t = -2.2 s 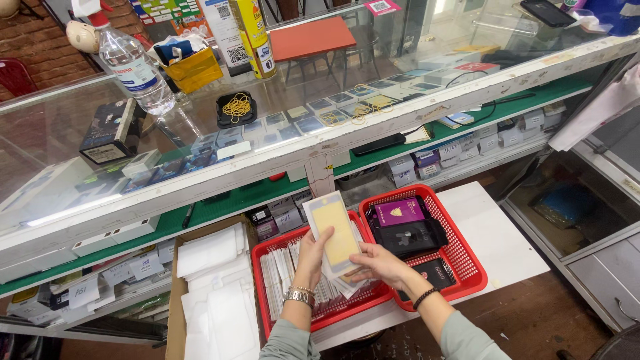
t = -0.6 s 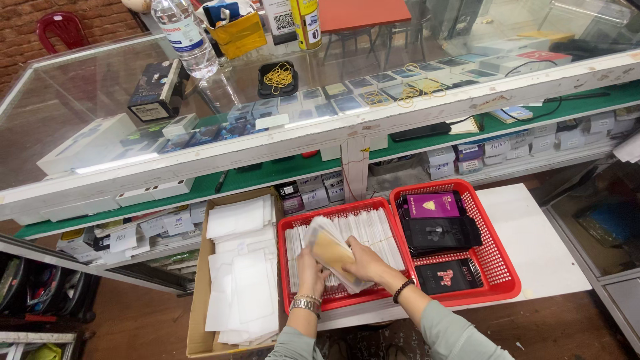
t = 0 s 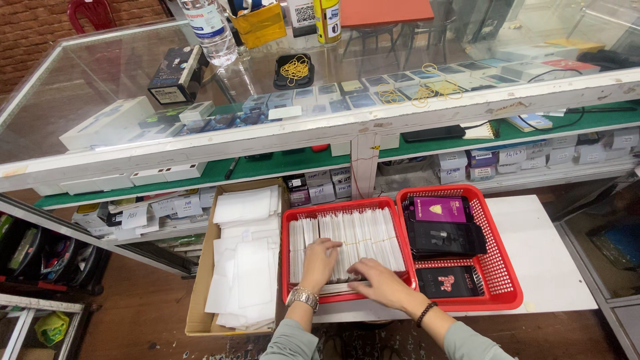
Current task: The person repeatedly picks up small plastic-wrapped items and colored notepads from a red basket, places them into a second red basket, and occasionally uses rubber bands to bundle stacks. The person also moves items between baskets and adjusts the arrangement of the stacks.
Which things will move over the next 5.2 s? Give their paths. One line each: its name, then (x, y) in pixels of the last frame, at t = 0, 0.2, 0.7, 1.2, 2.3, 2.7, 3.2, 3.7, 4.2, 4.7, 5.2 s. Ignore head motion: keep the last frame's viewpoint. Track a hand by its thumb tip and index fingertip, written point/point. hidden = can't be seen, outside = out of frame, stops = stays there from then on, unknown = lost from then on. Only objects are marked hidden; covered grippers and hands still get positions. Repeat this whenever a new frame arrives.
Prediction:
left hand: (339, 243)/(344, 238) (360, 265)/(363, 242) (347, 271)/(347, 247) (352, 275)/(349, 246) (364, 268)/(369, 244) (366, 265)/(370, 243) (309, 273)/(300, 246) (310, 268)/(308, 250) (325, 266)/(326, 238) (316, 267)/(315, 243) (312, 269)/(310, 247)
right hand: (353, 284)/(352, 271) (374, 262)/(371, 251) (356, 275)/(359, 254) (350, 274)/(359, 248) (378, 258)/(390, 255) (376, 254)/(390, 235) (324, 278)/(312, 258) (330, 271)/(317, 255) (357, 268)/(347, 256) (336, 282)/(327, 266) (338, 271)/(335, 253)

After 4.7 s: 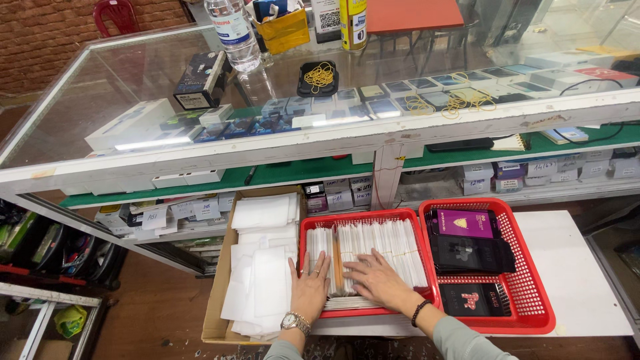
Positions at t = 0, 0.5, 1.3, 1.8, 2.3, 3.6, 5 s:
bunch of sleeved screen protectors: (350, 303) (350, 303) (350, 303) (350, 303) (350, 303) (362, 258) (377, 264)
left hand: (331, 275)/(330, 250) (326, 277)/(325, 253) (359, 275)/(362, 253) (377, 275)/(386, 251) (379, 277)/(392, 255) (359, 244)/(355, 243) (388, 216)/(393, 214)
right hand: (351, 291)/(342, 273) (353, 280)/(350, 261) (393, 277)/(387, 261) (397, 278)/(394, 265) (409, 261)/(410, 252) (383, 240)/(386, 225) (402, 242)/(401, 239)

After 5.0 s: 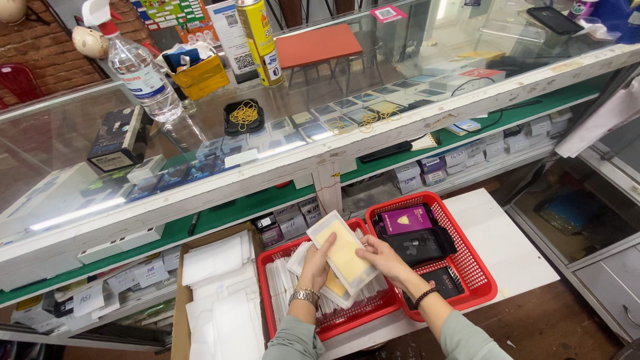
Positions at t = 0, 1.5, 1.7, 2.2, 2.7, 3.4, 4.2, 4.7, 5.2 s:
black screen protector stack with red print: (437, 284) (437, 284) (437, 284) (427, 302) (428, 302) hidden hidden hidden hidden
yellow screen protector with black rim: (343, 251) (403, 222) stops
white translucent sleeve: (343, 251) (401, 276) (405, 282) (402, 282) (399, 286) (404, 294) (409, 296) (410, 289) (373, 266)
left hand: (335, 228)/(340, 226) (389, 281)/(400, 264) (393, 277)/(400, 263) (391, 288)/(400, 270) (388, 292)/(398, 275) (392, 290)/(395, 270) (397, 292)/(413, 273) (397, 288)/(411, 268) (361, 236)/(368, 237)
right hand: (354, 250)/(353, 247) (419, 214)/(420, 221) (427, 242)/(426, 249) (433, 315)/(421, 274) (430, 299)/(421, 279) (420, 253)/(425, 235) (426, 255)/(445, 235) (432, 247)/(448, 238) (377, 259)/(377, 252)

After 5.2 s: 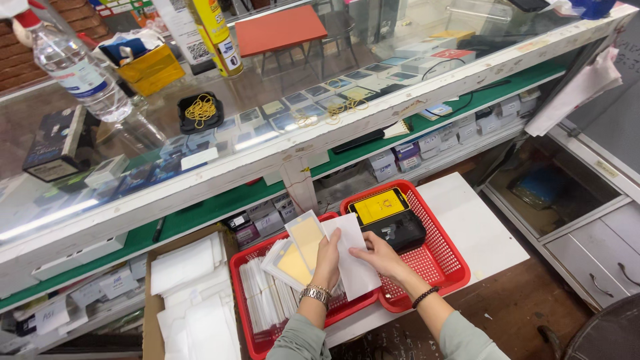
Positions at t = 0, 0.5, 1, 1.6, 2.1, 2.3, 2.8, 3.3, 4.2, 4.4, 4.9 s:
yellow screen protector with black rim: (379, 206) (379, 206) (379, 206) (379, 206) (379, 206) (379, 206) (379, 206) (379, 206) (373, 210) (371, 214) (423, 227)
white translucent sleeve: (350, 255) (226, 299) (208, 321) stops
yellow screen protector with black rim: (308, 238) (306, 239) (316, 231) (359, 229) (359, 259) (348, 238) (383, 243) (407, 270) (408, 281) stops
white translucent sleeve: (308, 238) (305, 239) (315, 231) (359, 230) (360, 260) (348, 239) (372, 272) (352, 272) (377, 282) (380, 284) (374, 275)
left hand: (338, 226)/(345, 225) (215, 282)/(213, 287) (256, 255)/(221, 243) (330, 220)/(332, 212) (350, 226)/(353, 224) (340, 213)/(344, 211) (380, 253)/(381, 253) (351, 243)/(352, 248) (382, 266)/(376, 254) (386, 270)/(380, 256) (373, 253)/(368, 243)
right hand: (355, 247)/(355, 240) (326, 243)/(327, 234) (327, 238)/(336, 219) (391, 222)/(387, 221) (360, 250)/(355, 246) (359, 255)/(354, 249) (399, 222)/(396, 222) (424, 260)/(432, 253) (378, 205)/(403, 192) (378, 212)/(400, 198) (440, 218)/(445, 210)

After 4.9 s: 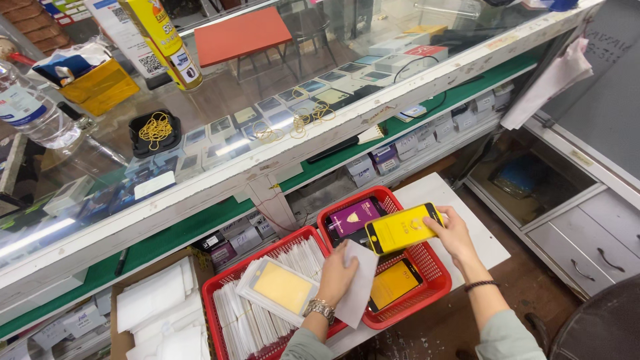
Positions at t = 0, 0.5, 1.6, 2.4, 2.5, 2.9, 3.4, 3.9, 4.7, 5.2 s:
yellow screen protector with black rim: (404, 229) (393, 280) (396, 273) (396, 273) (396, 273) (396, 273) hidden hidden hidden hidden
white translucent sleeve: (357, 283) (342, 280) (178, 354) (178, 354) (178, 354) (178, 354) (178, 354) hidden hidden hidden
yellow screen protector with black rim: (282, 286) (282, 286) (282, 270) (321, 234) (331, 239) (395, 233) (390, 276) stops
white translucent sleeve: (282, 286) (282, 286) (279, 272) (325, 255) (333, 258) (340, 294) (295, 291) (175, 353) stops
yellow screen protector with black rim: hidden hidden hidden (278, 270) (278, 270) (278, 270) (281, 271) (285, 272) (309, 244) (335, 254)
white translucent sleeve: hidden hidden hidden (278, 270) (278, 270) (278, 270) (281, 271) (285, 272) (309, 244) (334, 262)
left hand: (357, 257)/(352, 247) (331, 249)/(328, 244) (206, 309)/(153, 304) (329, 232)/(333, 229) (339, 238)/(343, 235) (356, 265)/(354, 263) (296, 262)/(290, 246) (196, 324)/(173, 314) (307, 232)/(308, 225) (341, 239)/(344, 239)
right hand: (422, 216)/(426, 207) (401, 269)/(413, 251) (311, 264)/(308, 243) (336, 256)/(332, 253) (347, 246)/(345, 240) (416, 218)/(415, 217) (407, 246)/(407, 237) (302, 278)/(311, 251) (330, 257)/(329, 247) (352, 247)/(353, 238)

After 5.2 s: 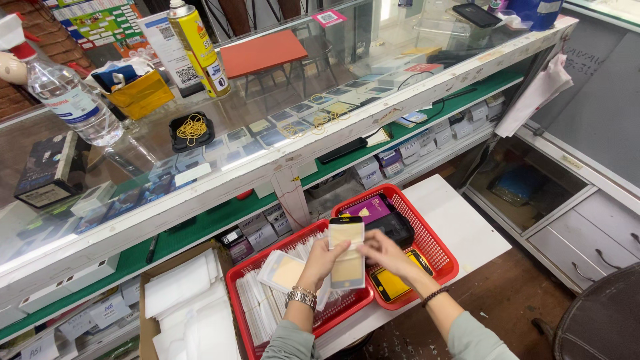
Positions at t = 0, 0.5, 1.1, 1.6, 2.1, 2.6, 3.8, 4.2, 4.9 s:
yellow screen protector with black rim: (346, 249) (412, 233) (400, 272) (400, 272) (400, 272) (400, 272) (400, 272) hidden hidden
white translucent sleeve: (346, 257) (372, 268) (303, 263) (200, 342) (198, 343) (198, 343) (198, 343) hidden hidden
yellow screen protector with black rim: (288, 271) (288, 271) (295, 272) (300, 273) (318, 242) (329, 229) (406, 272) stops
white translucent sleeve: (288, 271) (288, 271) (294, 272) (299, 273) (317, 242) (332, 236) (262, 291) (199, 340) (210, 323)
sleeved yellow screen protector: hidden hidden hidden hidden (294, 271) (294, 271) (294, 271) (284, 270) (365, 234)
left hand: (349, 240)/(352, 241) (374, 264)/(368, 262) (299, 249)/(291, 244) (220, 325)/(177, 316) (325, 251)/(321, 238) (329, 219)/(332, 221) (252, 267)/(239, 266) (224, 310)/(178, 302) (352, 213)/(359, 214)
right hand: (360, 248)/(360, 241) (431, 215)/(426, 215) (366, 247)/(370, 236) (313, 280)/(321, 259) (323, 233)/(323, 217) (343, 255)/(337, 249) (340, 251)/(347, 238) (320, 271)/(327, 259) (367, 261)/(360, 259)

